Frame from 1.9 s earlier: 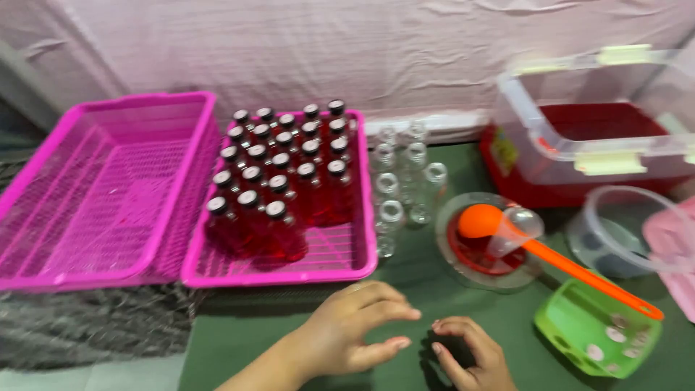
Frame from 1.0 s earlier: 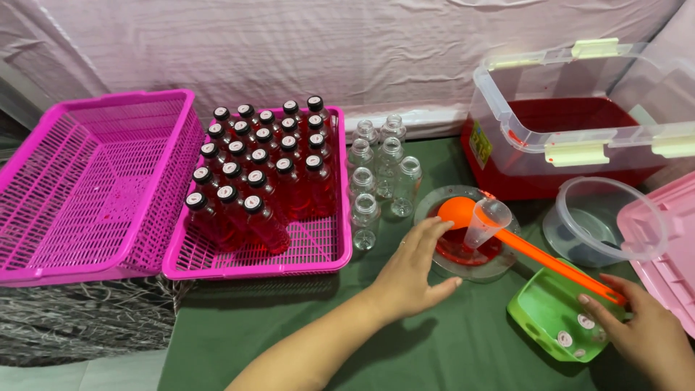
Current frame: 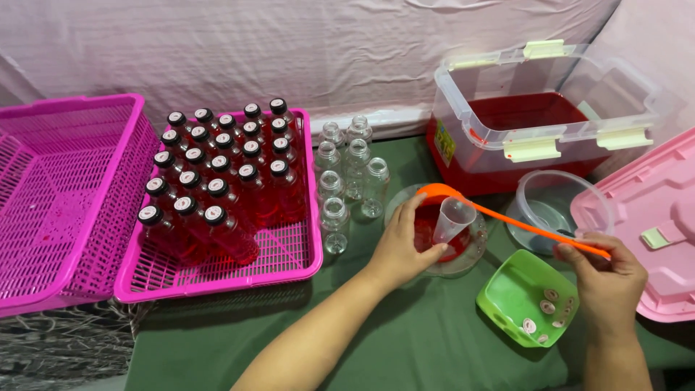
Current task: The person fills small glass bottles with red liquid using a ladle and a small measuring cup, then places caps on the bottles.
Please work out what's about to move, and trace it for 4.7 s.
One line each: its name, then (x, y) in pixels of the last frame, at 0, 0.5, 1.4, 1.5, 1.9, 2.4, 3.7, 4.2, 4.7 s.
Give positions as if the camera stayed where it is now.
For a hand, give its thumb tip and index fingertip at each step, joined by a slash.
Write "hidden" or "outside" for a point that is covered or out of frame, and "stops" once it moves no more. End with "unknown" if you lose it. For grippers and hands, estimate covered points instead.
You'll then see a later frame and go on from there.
orange ladle: (505, 219) (522, 212) (608, 121) (618, 110) (562, 100) (543, 115) (638, 81) (620, 163) (614, 188)
small clear glass bottle: (335, 226) (335, 226) (376, 252) (379, 257) (386, 251) (387, 254) stops
left hand: (444, 247)/(423, 195) (395, 242)/(371, 199) (394, 262)/(380, 230) (397, 267)/(384, 234) (400, 265)/(380, 231) (402, 270)/(386, 233) (405, 270)/(389, 231) stops
right hand: (563, 247)/(579, 242) (598, 239)/(594, 230) unknown

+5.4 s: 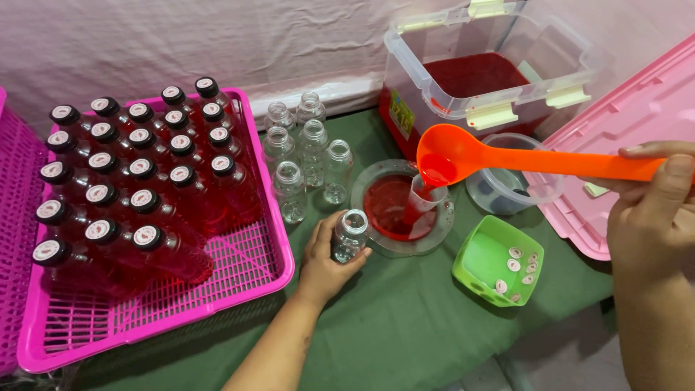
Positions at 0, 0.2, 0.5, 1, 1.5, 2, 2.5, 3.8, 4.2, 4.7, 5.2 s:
orange ladle: (548, 162) (545, 171) (534, 193) (579, 82) (480, 64) (495, 74) (545, 47) (564, 156) (555, 149) (588, 49) (527, 68)
right hand: (688, 157)/(636, 155) (674, 173)/(627, 171) (646, 226)/(658, 227) (677, 94)/(644, 86) (498, 52)/(508, 47) (563, 53)/(569, 47) (639, 27)/(650, 19) (687, 132)/(646, 135) (676, 120)/(638, 126) (692, 32)/(668, 32) (547, 96)/(557, 103)

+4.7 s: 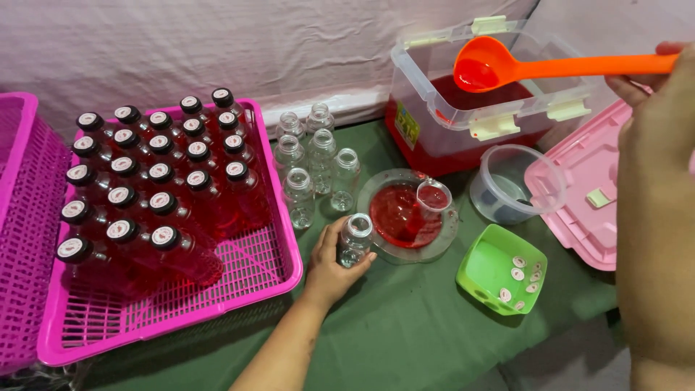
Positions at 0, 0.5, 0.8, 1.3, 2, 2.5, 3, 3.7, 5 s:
orange ladle: (581, 66) (521, 86) (503, 94) (584, 132) (470, 205) (430, 211) stops
small clear measuring cup: (429, 205) (429, 205) (429, 205) (429, 205) (429, 205) (429, 205) (427, 199) (421, 203) (409, 204)
small clear glass bottle: (354, 240) (355, 239) (355, 241) (354, 241) (353, 241) (354, 240) (355, 235) (369, 234) (368, 236)
right hand: (685, 51)/(662, 50) (545, 110)/(555, 116) (530, 117)/(524, 129) outside/(688, 167) (515, 216)/(520, 220) (544, 218)/(570, 206) (414, 219)/(431, 177) (414, 224)/(417, 179) (405, 220)/(402, 182)

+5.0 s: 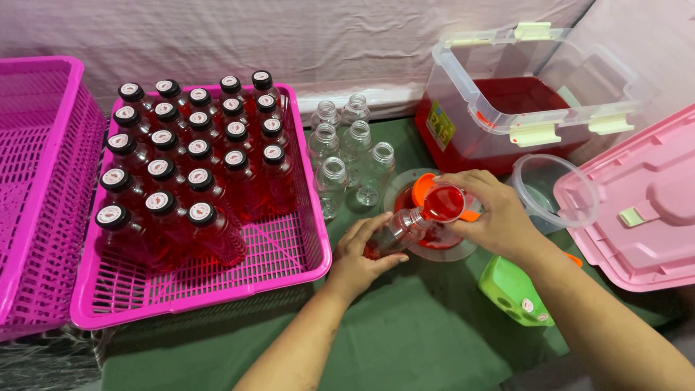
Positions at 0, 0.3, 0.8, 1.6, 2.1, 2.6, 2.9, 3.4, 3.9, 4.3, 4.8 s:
small clear measuring cup: (445, 205) (445, 205) (444, 205) (443, 204) (445, 204) (444, 202) (444, 202) (445, 200) (448, 195) (449, 192) (449, 189)
right hand: (437, 220)/(438, 182) (437, 218)/(435, 181) (438, 219)/(434, 180) (437, 214)/(431, 182) (439, 213)/(430, 180) (436, 211)/(428, 179) (438, 212)/(427, 181) (440, 212)/(425, 179) (437, 210)/(423, 181) stops

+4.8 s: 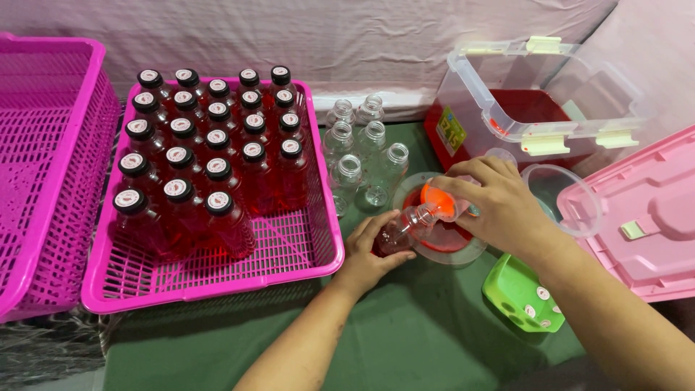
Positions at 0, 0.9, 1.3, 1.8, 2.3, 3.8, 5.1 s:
orange ladle: (442, 202) (442, 202) (497, 229) (509, 218) (549, 181) (535, 93) (611, 61)
small clear measuring cup: (463, 191) (464, 211) (475, 193) stops
small clear glass bottle: (404, 229) (387, 224) (389, 226) (390, 227) (391, 229) (418, 225) (408, 206)
left hand: (413, 257)/(397, 212) (406, 245)/(380, 204) (404, 245)/(381, 206) (406, 247)/(383, 208) (407, 248)/(386, 210) (430, 243)/(411, 207) (422, 223)/(405, 191)
right hand: (452, 207)/(434, 184) (447, 223)/(475, 191) (509, 243)/(516, 217) (525, 235)/(518, 222) (578, 239)/(573, 218) (580, 73)/(575, 80) outside

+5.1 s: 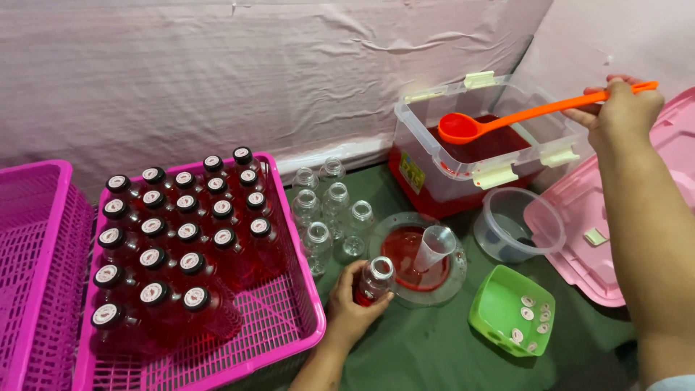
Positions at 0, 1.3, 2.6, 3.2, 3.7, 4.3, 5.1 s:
orange ladle: (534, 112) (552, 192) (565, 225) (564, 251) (556, 267) (490, 249) (473, 261)
left hand: (390, 297)/(366, 265) (395, 312)/(359, 267) (390, 319)/(357, 274) (391, 320)/(358, 274) (390, 319)/(358, 273) (387, 316)/(357, 272) (378, 303)/(355, 269)
right hand: (616, 86)/(613, 80) (653, 160)/(650, 157) (662, 220)/(667, 217) (673, 286)/(680, 276) (655, 327)/(658, 318) (553, 260)/(557, 257) (424, 271)/(450, 229)

